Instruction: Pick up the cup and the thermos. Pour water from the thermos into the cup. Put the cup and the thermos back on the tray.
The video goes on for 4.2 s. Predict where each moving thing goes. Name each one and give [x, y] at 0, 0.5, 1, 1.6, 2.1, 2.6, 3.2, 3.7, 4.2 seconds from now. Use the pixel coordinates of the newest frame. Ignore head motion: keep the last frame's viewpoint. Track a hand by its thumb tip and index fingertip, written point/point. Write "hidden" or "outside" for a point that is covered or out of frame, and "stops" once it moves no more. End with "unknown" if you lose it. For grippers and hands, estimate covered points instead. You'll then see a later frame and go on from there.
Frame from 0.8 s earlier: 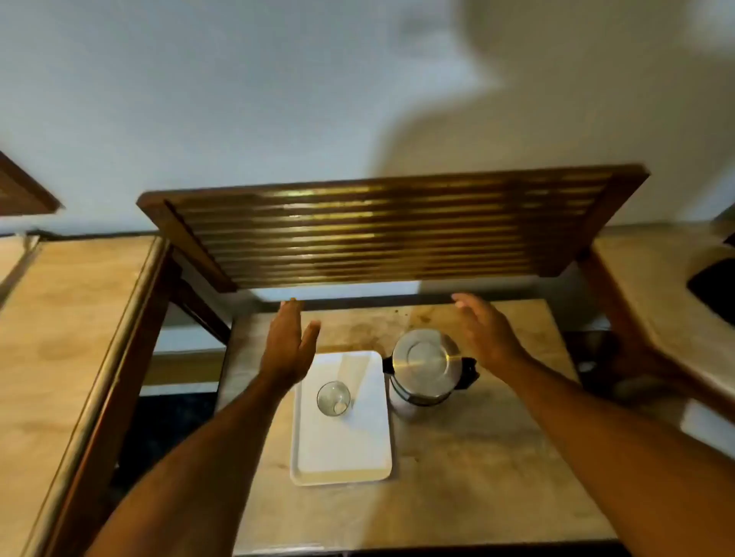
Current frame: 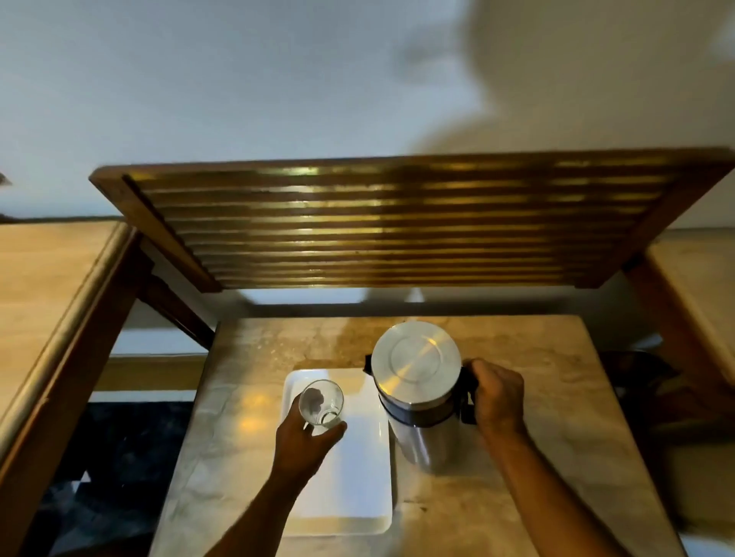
clear drinking glass: [322, 408] [199, 261] hidden hidden hidden hidden hidden [318, 372] [339, 413]
steel thermos with dark blue handle: [420, 396] hidden hidden hidden hidden hidden hidden [457, 355] [437, 394]
left hand: [341, 430]/[322, 397] [315, 318]/[274, 240] unknown
right hand: [470, 366]/[461, 385] outside unknown

